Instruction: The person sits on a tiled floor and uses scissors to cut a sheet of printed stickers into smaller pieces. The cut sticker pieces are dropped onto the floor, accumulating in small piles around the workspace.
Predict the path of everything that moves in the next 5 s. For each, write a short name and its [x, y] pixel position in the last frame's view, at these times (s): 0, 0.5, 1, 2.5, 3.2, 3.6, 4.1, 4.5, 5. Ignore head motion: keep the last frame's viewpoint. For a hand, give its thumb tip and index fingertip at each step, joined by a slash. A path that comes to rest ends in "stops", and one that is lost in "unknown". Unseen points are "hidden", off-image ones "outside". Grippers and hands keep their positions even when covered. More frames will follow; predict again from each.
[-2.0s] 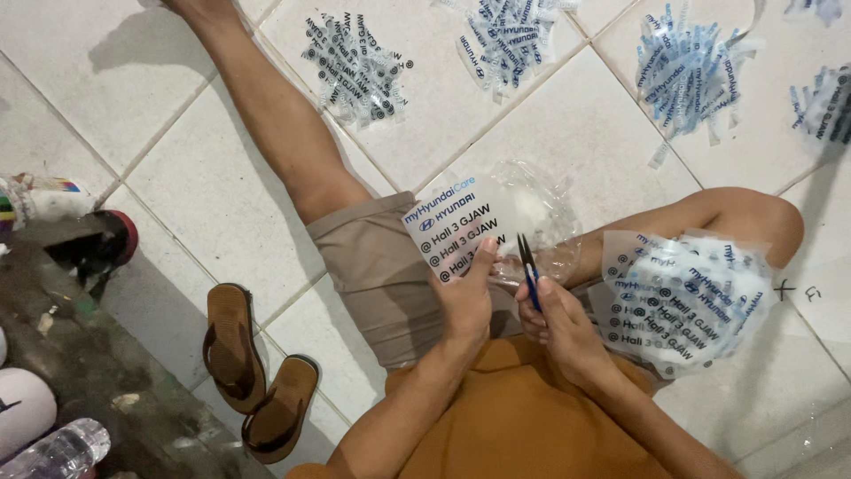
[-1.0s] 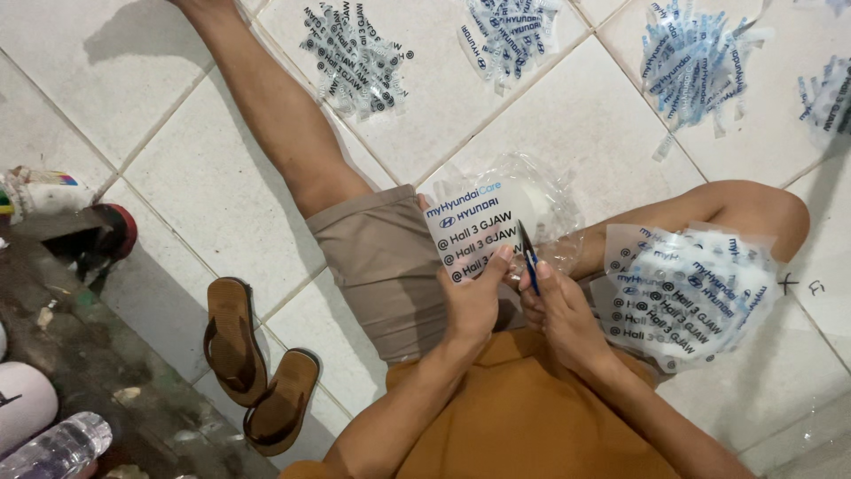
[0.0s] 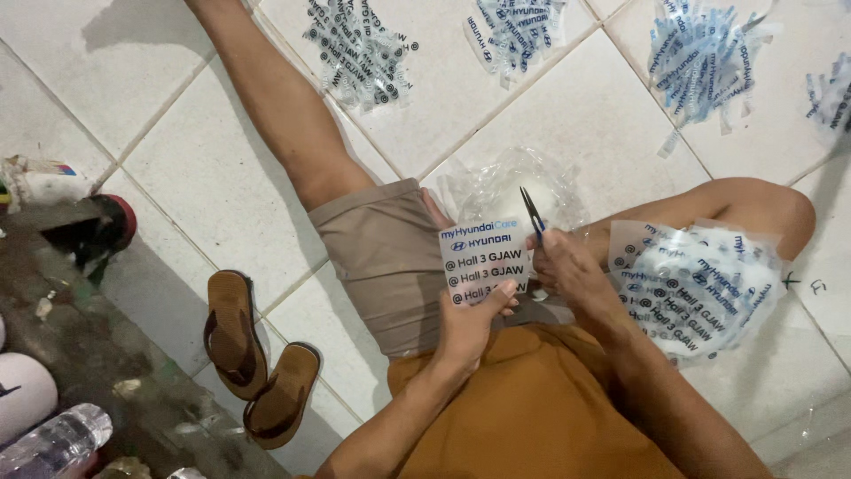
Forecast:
blue-handled thread snips: [533, 216] [519, 249] [551, 254] [493, 227] [391, 117] [348, 37] [381, 74] [393, 110] [395, 112]
clear printed Hyundai sticker sheet: [484, 261] [508, 283] [482, 199] [454, 217] [361, 117] [316, 58] [335, 80] [327, 86] [328, 91]
left hand: [516, 282]/[508, 286] [511, 320]/[498, 312] [507, 226]/[500, 216] [485, 249]/[483, 249] [396, 135]/[401, 141] [348, 74]/[352, 78] [365, 105]/[368, 106] [362, 103]/[361, 107] [358, 101]/[358, 103]
right hand: [533, 239]/[524, 260] [533, 265]/[536, 267] [567, 261]/[542, 284] [510, 239]/[502, 269] [399, 103]/[401, 136] [348, 36]/[358, 68] [369, 85]/[379, 94] [405, 109]/[401, 139] [406, 108]/[405, 137]

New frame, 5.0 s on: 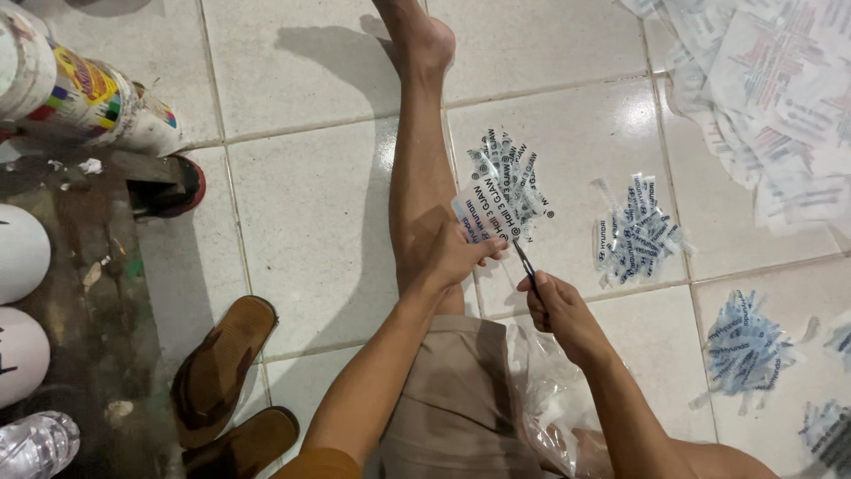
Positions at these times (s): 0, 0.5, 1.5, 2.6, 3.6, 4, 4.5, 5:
blue-handled thread snips: [527, 266] [524, 263] [517, 239] [527, 215] [520, 255] [518, 244] [511, 224] [506, 199]
clear printed Hyundai sticker sheet: [481, 217] [490, 217] [492, 222] [497, 210] stops
left hand: [505, 242]/[500, 241] [508, 250]/[503, 244] [518, 256]/[511, 253] [516, 243]/[510, 231] [512, 237]/[501, 227] [513, 240]/[505, 225] [510, 237]/[500, 227] [510, 232]/[502, 221]
right hand: [541, 271]/[521, 288] [539, 268]/[519, 285] [529, 246]/[513, 269] [514, 225]/[519, 240] [535, 259]/[512, 279] [532, 247]/[511, 270] [525, 227]/[508, 252] [514, 202]/[501, 228]

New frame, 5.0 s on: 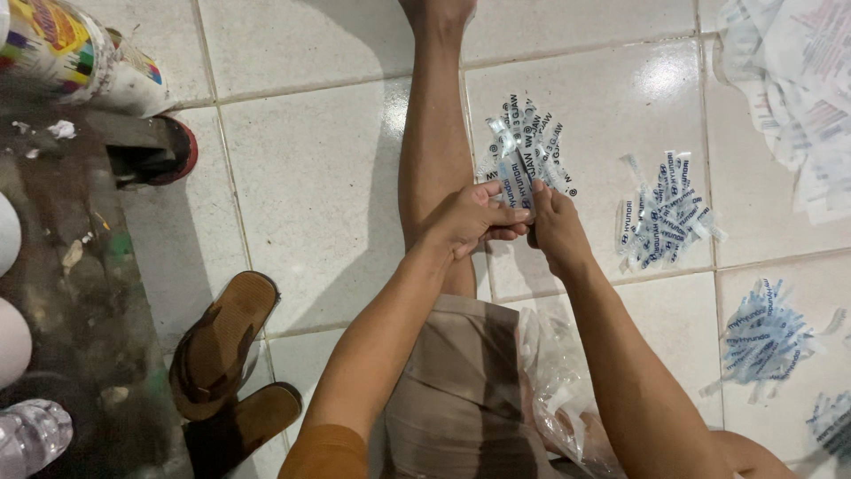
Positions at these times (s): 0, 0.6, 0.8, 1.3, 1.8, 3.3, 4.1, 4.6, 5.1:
blue-handled thread snips: [527, 177] [556, 210] [558, 238] [543, 248] [538, 245] [544, 230] [590, 323] [637, 407] [659, 426]
clear printed Hyundai sticker sheet: [515, 185] [530, 202] [520, 191] [519, 194] [518, 195] [532, 209] [594, 317] [699, 458] [657, 430]
left hand: [529, 214]/[521, 201] [530, 241]/[529, 221] [525, 227]/[515, 202] [525, 228]/[521, 202] [525, 229]/[524, 207] [539, 222]/[523, 197] [585, 310]/[574, 315] [718, 462]/[686, 455] [663, 427]/[643, 431]
right hand: [535, 180]/[519, 208] [543, 217]/[541, 227] [574, 245]/[546, 262] [560, 253]/[535, 272] [555, 250]/[532, 271] [559, 230]/[533, 253] [617, 347]/[575, 361] [658, 422]/[625, 455] [677, 451]/[642, 468]

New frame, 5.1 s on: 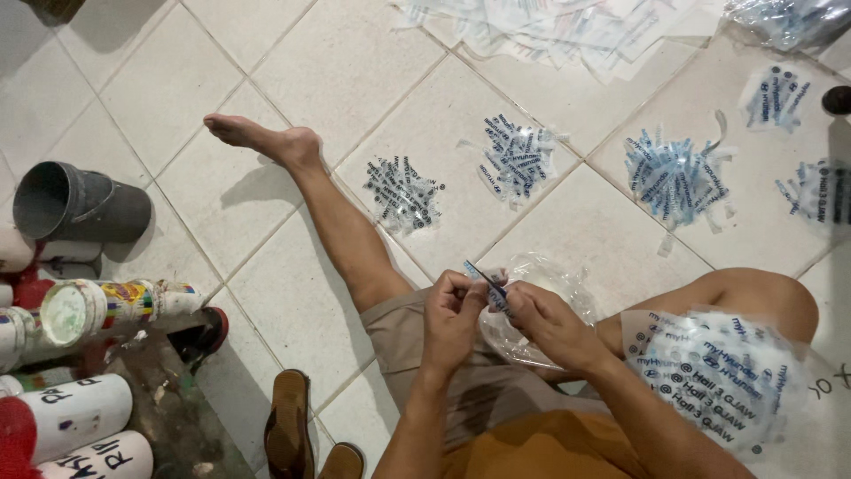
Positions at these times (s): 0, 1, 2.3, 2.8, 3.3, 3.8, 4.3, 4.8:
blue-handled thread snips: [489, 282] outside [673, 234] [561, 329] [557, 331] [544, 342] [606, 316] [685, 306]
clear printed Hyundai sticker sheet: [487, 285] [534, 271] [547, 272] [532, 309] [534, 318] [523, 328] [493, 223] hidden
left hand: [485, 280]/[481, 292] [538, 278]/[542, 279] [543, 277]/[547, 282] [525, 310]/[526, 324] [529, 318]/[531, 332] [520, 330]/[519, 350] [496, 217]/[495, 215] [479, 173]/[463, 170]
right hand: [508, 290]/[507, 318] outside [689, 219]/[649, 249] [580, 338]/[559, 359] [575, 338]/[559, 364] [561, 346]/[553, 378] [621, 322]/[596, 344] [707, 312]/[665, 319]

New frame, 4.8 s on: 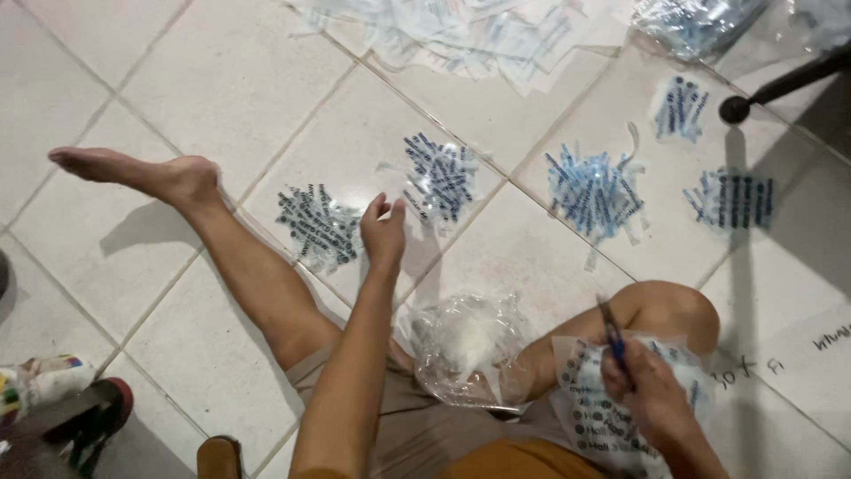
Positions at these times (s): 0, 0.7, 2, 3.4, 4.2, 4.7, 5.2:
blue-handled thread snips: [612, 333] [700, 406] [716, 415] [511, 410] [502, 407] [498, 407] [498, 399]
clear printed Hyundai sticker sheet: [614, 397] [636, 418] [638, 410] [442, 368] [449, 376] [451, 387] [458, 393]
left hand: [398, 200]/[382, 194] [604, 451]/[591, 384] [643, 429]/[639, 412] [450, 396]/[452, 389] [456, 409]/[455, 399] [462, 424]/[462, 423] [472, 433]/[469, 430]
right hand: [631, 340]/[594, 346] [671, 418]/[677, 404] [696, 402]/[697, 405] [515, 415]/[495, 419] [513, 410]/[504, 435] [509, 406]/[497, 434] [509, 402]/[496, 434]

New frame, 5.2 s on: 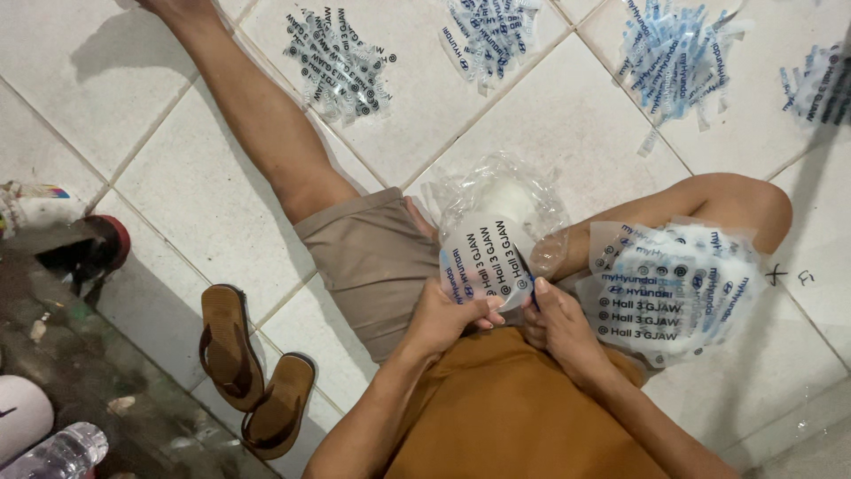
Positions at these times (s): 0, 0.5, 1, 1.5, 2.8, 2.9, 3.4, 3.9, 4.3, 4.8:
blue-handled thread snips: [529, 273] [518, 247] [540, 210] [519, 229] [512, 275] [511, 272] [512, 257] [510, 240] [533, 232] [514, 220]
clear printed Hyundai sticker sheet: [487, 263] [484, 277] [473, 265] [442, 239] [450, 244] [455, 247] [464, 252] [469, 253] [473, 278] [452, 237]
left hand: [501, 299]/[497, 297] [498, 315]/[494, 311] [458, 304]/[460, 298] [482, 245]/[484, 252] [496, 253]/[485, 255] [500, 251]/[488, 255] [512, 255]/[497, 260] [512, 266]/[499, 270] [498, 319]/[492, 297] [484, 250]/[470, 242]
right hand: [542, 277]/[522, 306] [523, 243]/[508, 283] [514, 232]/[519, 232] [525, 236]/[497, 248] [527, 272]/[502, 299] [527, 270]/[501, 297] [524, 254]/[509, 291] [512, 232]/[489, 262] [501, 251]/[505, 252] [522, 248]/[507, 244]

